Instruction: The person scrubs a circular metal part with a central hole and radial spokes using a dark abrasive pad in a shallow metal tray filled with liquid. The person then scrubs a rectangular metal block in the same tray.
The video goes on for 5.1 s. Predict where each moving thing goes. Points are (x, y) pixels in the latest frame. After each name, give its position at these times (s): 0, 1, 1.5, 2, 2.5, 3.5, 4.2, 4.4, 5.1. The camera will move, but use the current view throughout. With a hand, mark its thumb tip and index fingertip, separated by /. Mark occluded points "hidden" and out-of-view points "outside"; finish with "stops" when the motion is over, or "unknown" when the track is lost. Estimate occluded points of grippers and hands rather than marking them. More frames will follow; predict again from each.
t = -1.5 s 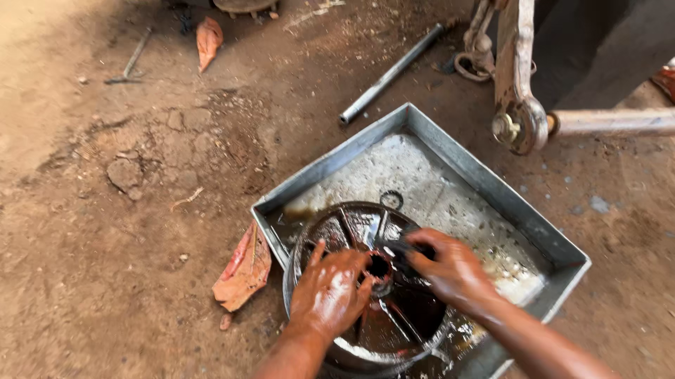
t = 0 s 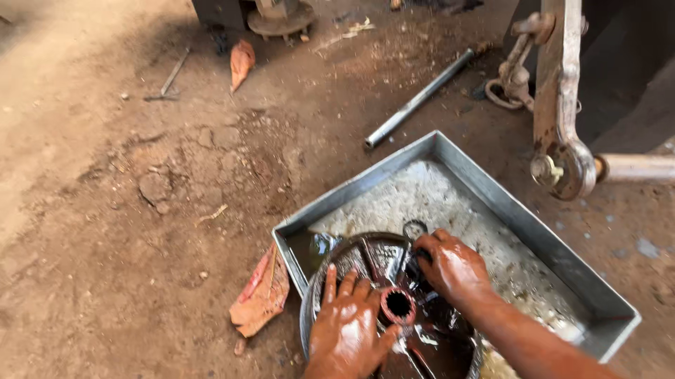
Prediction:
dark abrasive scrubbing pad: (420, 263) (394, 249) (365, 240) (389, 226) (361, 239) (342, 239) (450, 291) (459, 332) (461, 322)
left hand: (394, 333)/(374, 290) (406, 324)/(383, 280) (399, 331)/(380, 286) (404, 320)/(390, 277) (396, 334)/(379, 292) (399, 332)/(379, 292) (394, 332)/(373, 293) (394, 324)/(378, 280) (397, 324)/(371, 284)
right hand: (419, 264)/(417, 253) (387, 247)/(385, 241) (368, 250)/(374, 235) (388, 214)/(393, 218) (358, 251)/(366, 224) (352, 240)/(348, 232) (465, 286)/(472, 294) (476, 342)/(486, 348) (462, 357)/(455, 341)

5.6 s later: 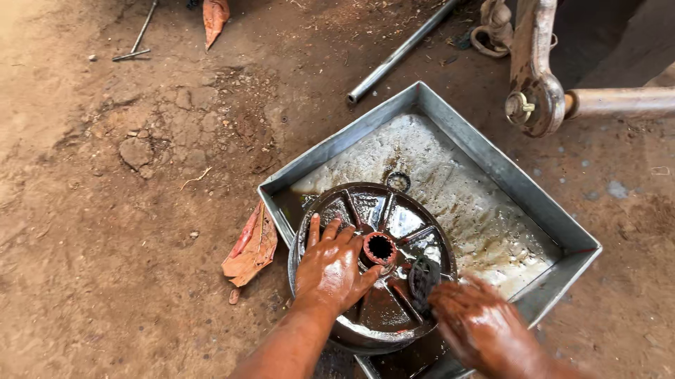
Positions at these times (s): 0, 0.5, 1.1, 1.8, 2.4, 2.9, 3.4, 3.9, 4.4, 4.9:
dark abrasive scrubbing pad: (424, 283) (416, 301) (378, 302) (343, 280) (341, 278) (322, 242) (317, 239) (306, 222) (317, 203) (411, 214)
left hand: (381, 268)/(357, 235) (308, 223)/(287, 216) (299, 220)/(294, 213) (300, 220)/(305, 216) (298, 219)/(306, 217) (301, 226)/(308, 228) (297, 226)/(304, 221) (291, 226)/(309, 228) (301, 225)/(309, 228) (303, 240)/(300, 225)
right hand: (438, 317)/(428, 294) (415, 301)/(421, 289) (377, 282)/(381, 287) (341, 287)/(347, 274) (338, 267)/(340, 266) (322, 262)/(320, 243) (324, 247)/(323, 231) (313, 213)/(309, 198) (324, 208)/(324, 205) (421, 215)/(422, 204)

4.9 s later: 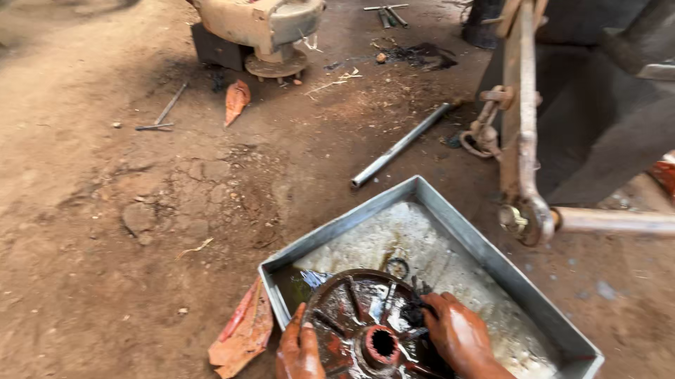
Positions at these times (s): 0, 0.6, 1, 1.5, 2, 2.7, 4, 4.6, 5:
dark abrasive scrubbing pad: (417, 307) (362, 285) (362, 288) (400, 309) (405, 321) (427, 333) (453, 340) (519, 358) (532, 366)
left hand: (304, 327)/(302, 309) (312, 328)/(308, 311) (312, 325)/(308, 310) (313, 324)/(309, 309) (316, 321)/(306, 310) stops
right hand: (427, 310)/(427, 297) (357, 299)/(374, 284) (359, 300)/(374, 288) (398, 321)/(409, 301) (413, 335)/(401, 322) (428, 335)/(428, 330) (463, 324)/(455, 312) (501, 322)/(501, 335) (528, 365)/(550, 368)

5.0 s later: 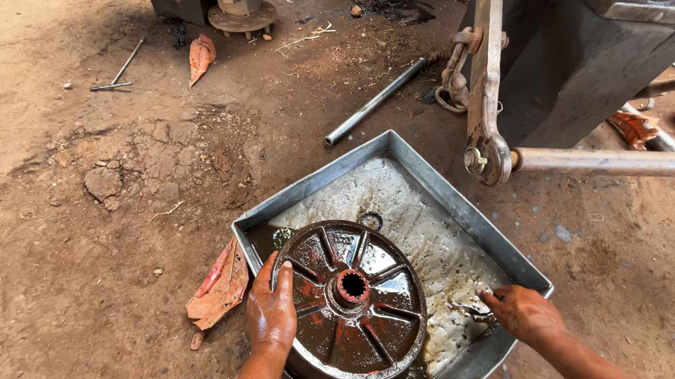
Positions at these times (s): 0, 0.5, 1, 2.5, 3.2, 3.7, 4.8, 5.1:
dark abrasive scrubbing pad: (483, 292) (497, 299) (483, 273) (378, 284) (414, 254) (362, 255) (358, 228) (349, 248)
right hand: (481, 293)/(500, 296) (504, 262)/(485, 268) (483, 233)/(487, 256) (381, 296)/(384, 275) (409, 255)/(417, 257) (371, 257)/(373, 251) (364, 237)/(370, 229) (352, 248)/(356, 242)

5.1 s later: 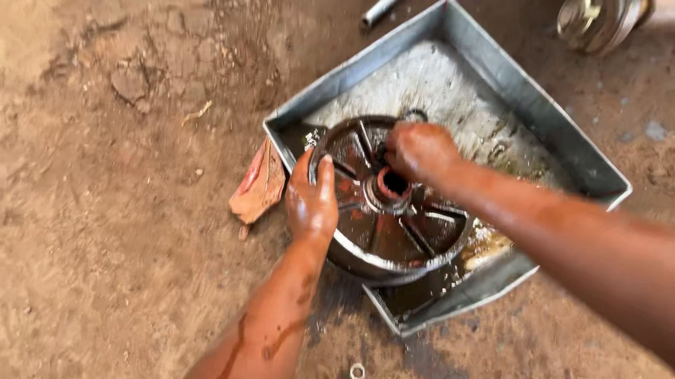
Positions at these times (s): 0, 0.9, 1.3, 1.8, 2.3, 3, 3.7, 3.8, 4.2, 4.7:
dark abrasive scrubbing pad: (384, 153) (387, 138) (383, 139) (386, 144) (352, 125) (352, 130) (352, 144) (352, 145) (351, 153) (353, 166)
left hand: (327, 161)/(310, 151) (367, 171)/(348, 145) (364, 165)/(342, 136) (363, 161)/(343, 133) (347, 139)/(334, 128) (348, 129)/(331, 132) (338, 129)/(325, 126) (338, 128)/(324, 125) (337, 125)/(323, 125) (329, 120)/(327, 125)
right hand: (387, 152)/(392, 147) (391, 134)/(393, 123) (387, 146)/(396, 135) (383, 135)/(388, 143) (358, 147)/(359, 122) (348, 140)/(351, 130) (343, 144)/(344, 134) (346, 145)/(348, 136) (344, 160)/(351, 149) (340, 180)/(353, 173)

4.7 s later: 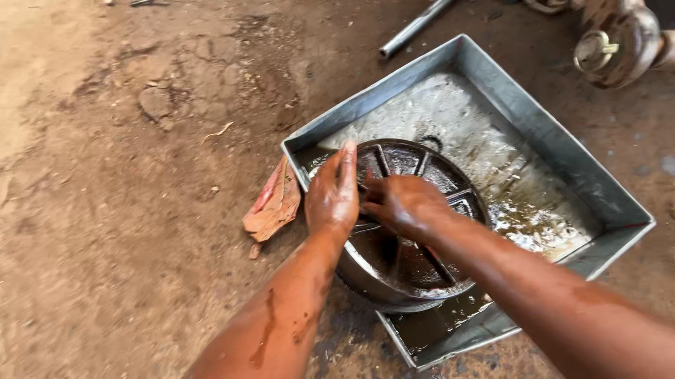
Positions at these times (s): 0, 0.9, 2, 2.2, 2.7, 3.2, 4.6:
dark abrasive scrubbing pad: (364, 197) hidden (376, 251) (373, 242) (392, 252) (410, 262) (436, 224)
left hand: (345, 151)/(340, 155) (339, 155)/(333, 161) (349, 157)/(334, 159) (356, 152)/(338, 154) (417, 205)/(403, 182) (398, 221)/(385, 206) (393, 221)/(382, 206)
right hand: (351, 210)/(364, 204) (372, 236)/(377, 232) (379, 240)/(384, 229) (380, 236)/(385, 219) (404, 261)/(407, 252) (415, 262)/(419, 248) (441, 223)/(446, 223)

